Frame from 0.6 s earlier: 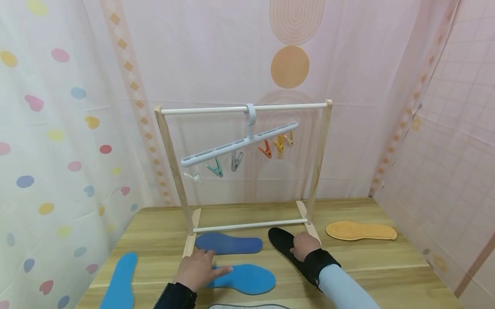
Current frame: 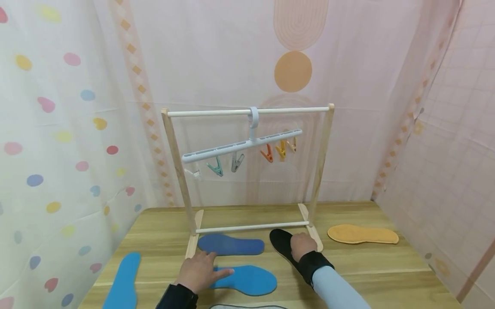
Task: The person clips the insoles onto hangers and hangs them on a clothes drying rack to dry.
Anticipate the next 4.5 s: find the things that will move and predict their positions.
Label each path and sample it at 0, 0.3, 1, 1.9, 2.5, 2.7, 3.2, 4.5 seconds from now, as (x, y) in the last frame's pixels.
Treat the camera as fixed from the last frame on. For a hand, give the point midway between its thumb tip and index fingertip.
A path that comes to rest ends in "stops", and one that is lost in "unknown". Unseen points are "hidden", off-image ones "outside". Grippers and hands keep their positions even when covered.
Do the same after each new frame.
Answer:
black insole: (295, 253) (294, 254) (294, 256) (293, 253) (287, 247) (290, 243) (287, 239) (288, 231)
left hand: (213, 264) (215, 264) (215, 263) (216, 259) (214, 255) (216, 253) (207, 247) (197, 216)
right hand: (283, 247) (282, 245) (282, 245) (280, 242) (275, 237) (278, 233) (278, 233) (280, 229)

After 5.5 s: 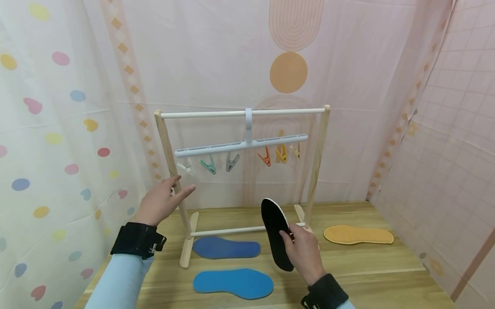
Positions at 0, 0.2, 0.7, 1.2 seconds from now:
left hand: (177, 181) (176, 176) (174, 169) (181, 174)

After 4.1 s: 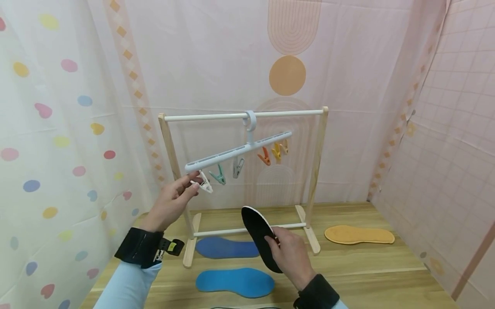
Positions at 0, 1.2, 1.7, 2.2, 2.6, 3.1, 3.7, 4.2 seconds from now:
black insole: (263, 239) (252, 238) (243, 236) (233, 233) (228, 230) (225, 228) stops
right hand: (255, 236) (246, 237) (236, 234) (224, 230) (220, 227) (217, 224) stops

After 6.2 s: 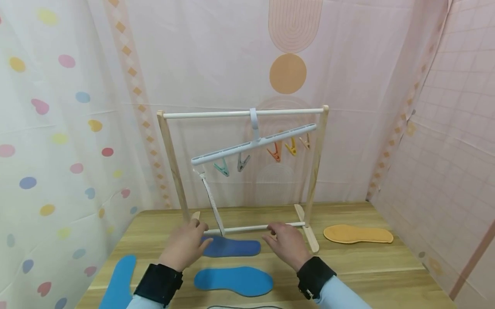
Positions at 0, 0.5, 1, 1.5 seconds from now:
left hand: (199, 235) (201, 246) (199, 256) (201, 251)
right hand: (253, 232) (268, 237) (294, 239) (316, 236)

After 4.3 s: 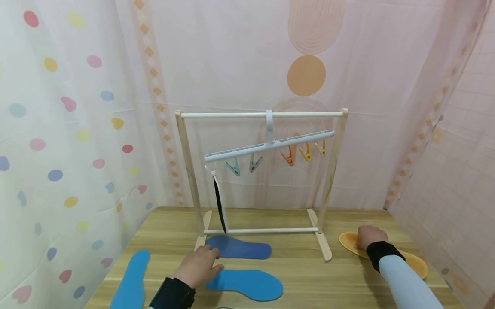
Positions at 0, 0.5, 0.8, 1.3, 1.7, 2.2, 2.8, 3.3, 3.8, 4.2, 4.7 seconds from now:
orange insole: (381, 253) (383, 257) (382, 259) (377, 261) (372, 259) (365, 253) (351, 249) (344, 247) (324, 246) (309, 243) (294, 245)
left hand: (210, 263) (212, 262) (212, 262) (214, 260) (217, 258) (220, 255) (217, 252) (219, 250) (217, 248) (220, 247) (226, 242)
right hand: (346, 241) (351, 241) (352, 242) (351, 242) (345, 242) (340, 239) (329, 234) (323, 228) (306, 228) (294, 227) (279, 228)

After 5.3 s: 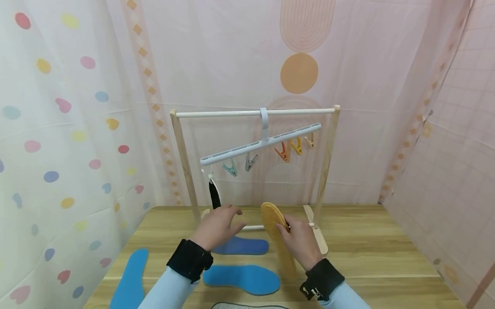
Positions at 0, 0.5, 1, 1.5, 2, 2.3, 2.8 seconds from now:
orange insole: (279, 238) (272, 236) (266, 234) (262, 232) (261, 231) (260, 229) (260, 225)
left hand: (233, 218) (228, 192) (224, 178) (220, 172) (219, 169) stops
right hand: (265, 223) (258, 223) (252, 220) (249, 216) (247, 215) (246, 214) (247, 210)

